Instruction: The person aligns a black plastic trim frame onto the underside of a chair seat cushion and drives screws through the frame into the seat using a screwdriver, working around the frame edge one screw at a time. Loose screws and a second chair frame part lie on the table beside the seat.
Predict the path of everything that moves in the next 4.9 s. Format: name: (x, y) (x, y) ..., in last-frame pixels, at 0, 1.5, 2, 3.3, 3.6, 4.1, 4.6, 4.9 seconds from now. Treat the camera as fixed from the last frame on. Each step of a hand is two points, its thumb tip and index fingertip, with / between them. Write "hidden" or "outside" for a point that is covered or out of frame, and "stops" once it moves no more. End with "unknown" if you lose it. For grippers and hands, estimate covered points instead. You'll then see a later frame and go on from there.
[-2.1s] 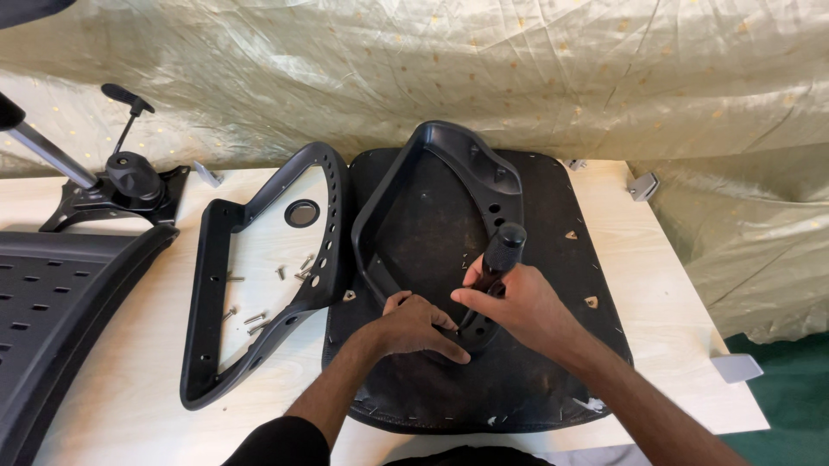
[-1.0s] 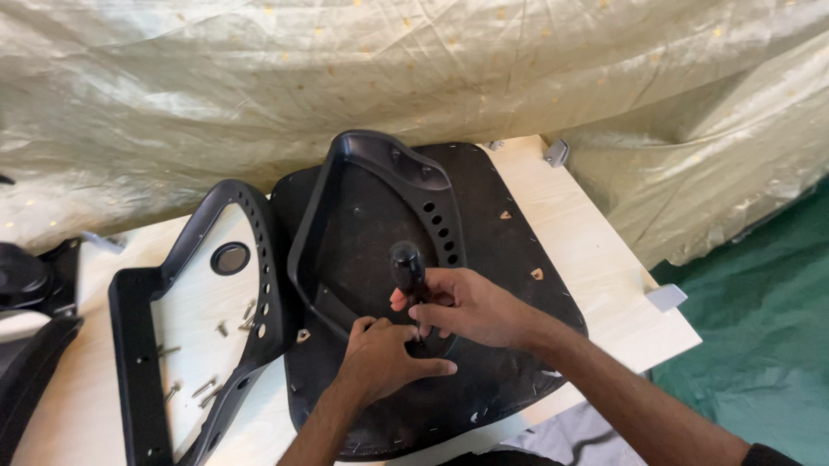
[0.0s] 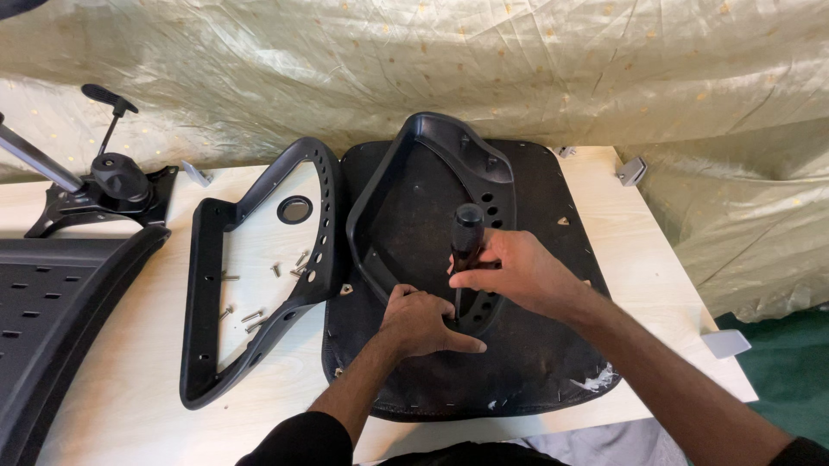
black plastic perforated armrest frame: (434, 227) (432, 222) (432, 223) (438, 227) (463, 239) (478, 230) stops
black-handled screwdriver: (462, 259) (458, 258) (462, 255) (577, 315) (574, 312) (572, 326) stops
left hand: (481, 356)/(445, 328) (480, 357)/(444, 330) (481, 357)/(445, 333) (511, 315)/(500, 311) (488, 356)/(476, 317) (462, 310)/(460, 296) (461, 300)/(459, 304) (462, 298)/(459, 306)
right hand: (456, 282)/(455, 273) (448, 289)/(450, 277) (459, 281)/(445, 267) (558, 311)/(576, 321) (564, 299)/(587, 294) (471, 254)/(474, 249) stops

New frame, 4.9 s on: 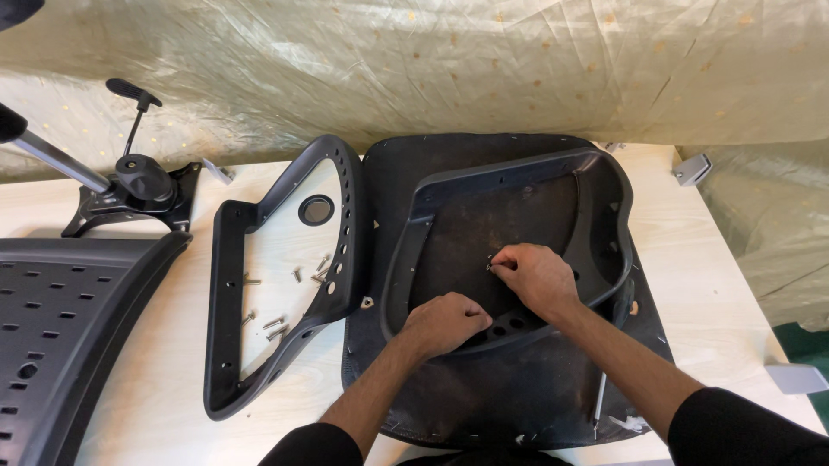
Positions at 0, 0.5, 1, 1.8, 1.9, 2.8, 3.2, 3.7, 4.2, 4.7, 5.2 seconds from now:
small metal screw: (490, 267) (495, 316) (490, 317) (495, 312) (500, 312) hidden hidden hidden hidden hidden hidden
left hand: (490, 321)/(486, 327) (485, 321)/(478, 330) (485, 320)/(481, 326) (490, 314)/(485, 316) (493, 310)/(489, 314) (500, 294)/(500, 296) (522, 289)/(519, 280) (518, 285)/(511, 289) (500, 312)/(495, 309) stops
right hand: (495, 269)/(498, 267) (501, 314)/(499, 313) (496, 318)/(501, 316) (523, 327)/(498, 307) (530, 327)/(509, 308) (635, 336)/(640, 332) (604, 337)/(633, 328) stops

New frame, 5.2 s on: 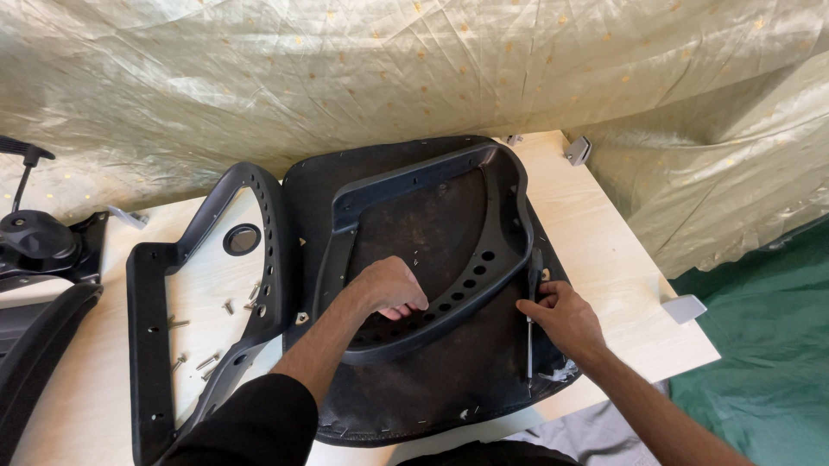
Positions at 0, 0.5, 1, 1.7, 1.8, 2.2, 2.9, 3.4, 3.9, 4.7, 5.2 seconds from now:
black-handled screwdriver: (530, 312) (530, 312) (530, 312) (564, 310) (566, 300) (476, 239) (448, 244) (437, 246) (424, 244) (434, 244) (414, 247)
right hand: (520, 306)/(543, 296) (520, 305)/(545, 295) (520, 306)/(545, 295) (551, 287)/(544, 298) (564, 279)/(552, 287) (473, 238)/(467, 227) (440, 253)/(438, 241) (427, 257)/(427, 251) (413, 263)/(420, 247) (422, 256)/(425, 251) (407, 264)/(417, 251)

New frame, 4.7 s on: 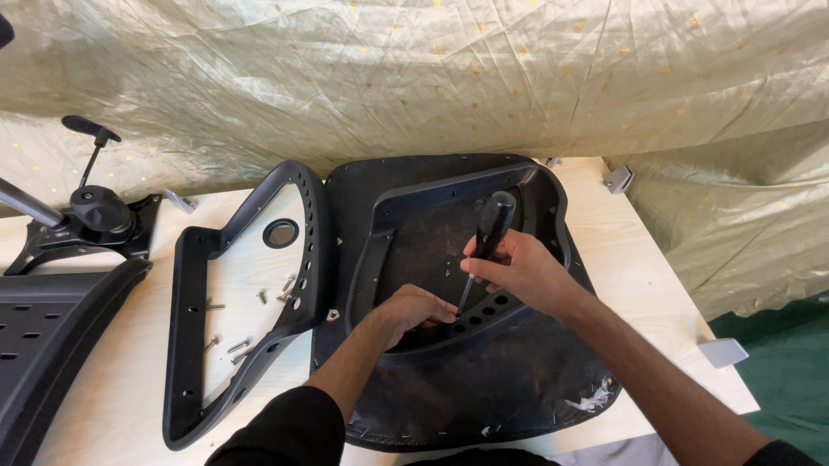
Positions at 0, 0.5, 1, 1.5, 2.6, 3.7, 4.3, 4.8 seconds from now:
black-handled screwdriver: (482, 252) (462, 253) (470, 252) (470, 249) (477, 254) (486, 256) (483, 257) (477, 254)
left hand: (453, 319)/(455, 317) (454, 318)/(455, 318) (452, 317)/(453, 316) (474, 355)/(445, 319) (473, 356)/(449, 340) (472, 354)/(444, 339) (470, 353)/(442, 338) (471, 355)/(444, 345)
right hand: (467, 263)/(468, 259) (452, 269)/(461, 258) (464, 263)/(457, 254) (467, 258)/(453, 247) (461, 268)/(481, 257) (476, 267)/(463, 258) (457, 270)/(470, 272) (464, 271)/(472, 261)

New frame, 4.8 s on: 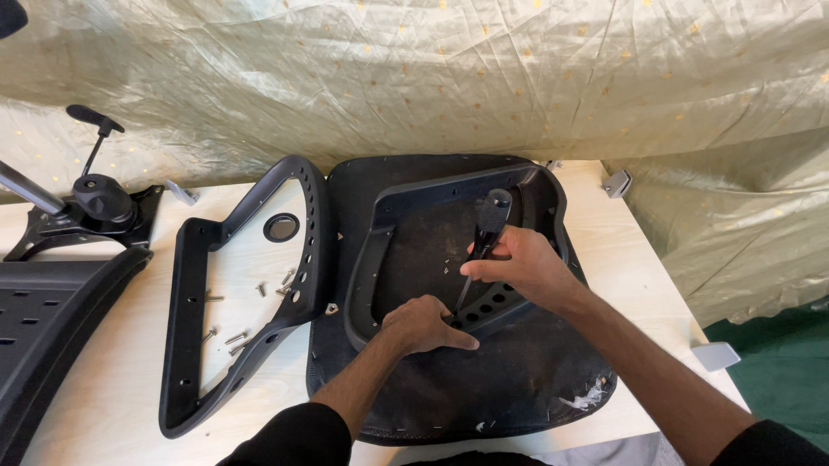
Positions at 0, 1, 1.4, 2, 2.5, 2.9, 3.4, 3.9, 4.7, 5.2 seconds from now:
black plastic perforated armrest frame: (457, 256) (458, 257) (459, 256) (459, 257) (458, 257) (463, 257) (458, 275) stops
black-handled screwdriver: (479, 251) (479, 253) (479, 253) (480, 253) (478, 254) (500, 244) (541, 313) (498, 373) (496, 385) (496, 385)
small metal screw: hidden hidden hidden hidden hidden hidden (452, 258) (452, 258) (462, 263) (471, 295)
left hand: (471, 352)/(444, 342) (472, 353)/(446, 332) (472, 352)/(445, 342) (473, 352)/(445, 327) (474, 348)/(446, 324) (475, 347)/(453, 322) (452, 358)/(416, 346) (452, 268)/(441, 260) (464, 263)/(457, 270) (467, 292)/(473, 307)
right hand: (466, 267)/(474, 258) (458, 261)/(473, 261) (478, 264)/(465, 256) (467, 265)/(466, 258) (467, 269)/(471, 257) (484, 245)/(487, 244) (509, 296)/(518, 312) (490, 391)/(481, 366) (517, 316)/(518, 304) (482, 299)/(479, 293)

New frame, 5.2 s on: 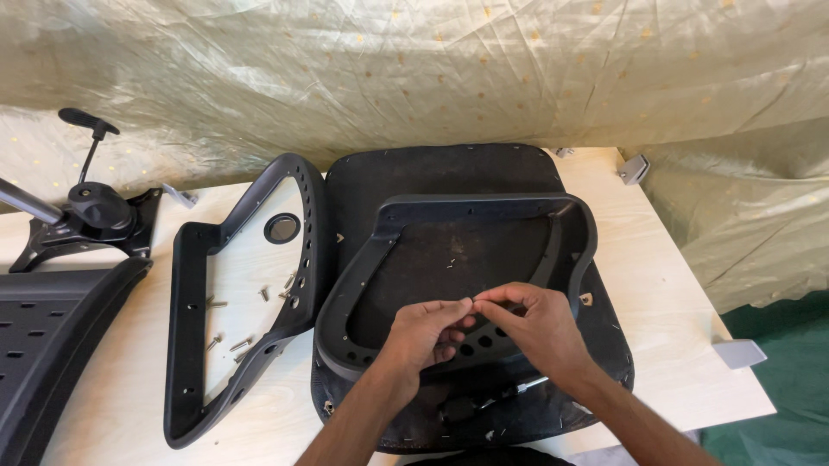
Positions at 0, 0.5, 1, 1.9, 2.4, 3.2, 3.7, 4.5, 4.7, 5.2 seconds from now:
black plastic perforated armrest frame: (459, 283) (465, 286) (466, 267) (484, 256) stops
black-handled screwdriver: (494, 396) (494, 396) (494, 396) (494, 396) (494, 396) (494, 396) (494, 396) (494, 396) (494, 396) (514, 371)
small metal screw: (473, 304) (537, 305) (555, 269) (510, 293) (483, 307) (481, 303) (479, 306) hidden hidden hidden
left hand: (468, 302)/(475, 316) (455, 394)/(450, 351) (441, 372)/(445, 327) (476, 306)/(462, 308) (474, 307)/(465, 308) (475, 308)/(464, 306) (471, 310)/(461, 306) (481, 302)/(467, 303) stops
right hand: (484, 308)/(481, 301) (538, 304)/(548, 304) (557, 271)/(562, 271) (514, 298)/(516, 292) (488, 305)/(491, 301) (487, 302)/(487, 301) (485, 305)/(490, 302) (594, 348)/(596, 340) (519, 412)/(510, 376) (502, 390)/(494, 356)

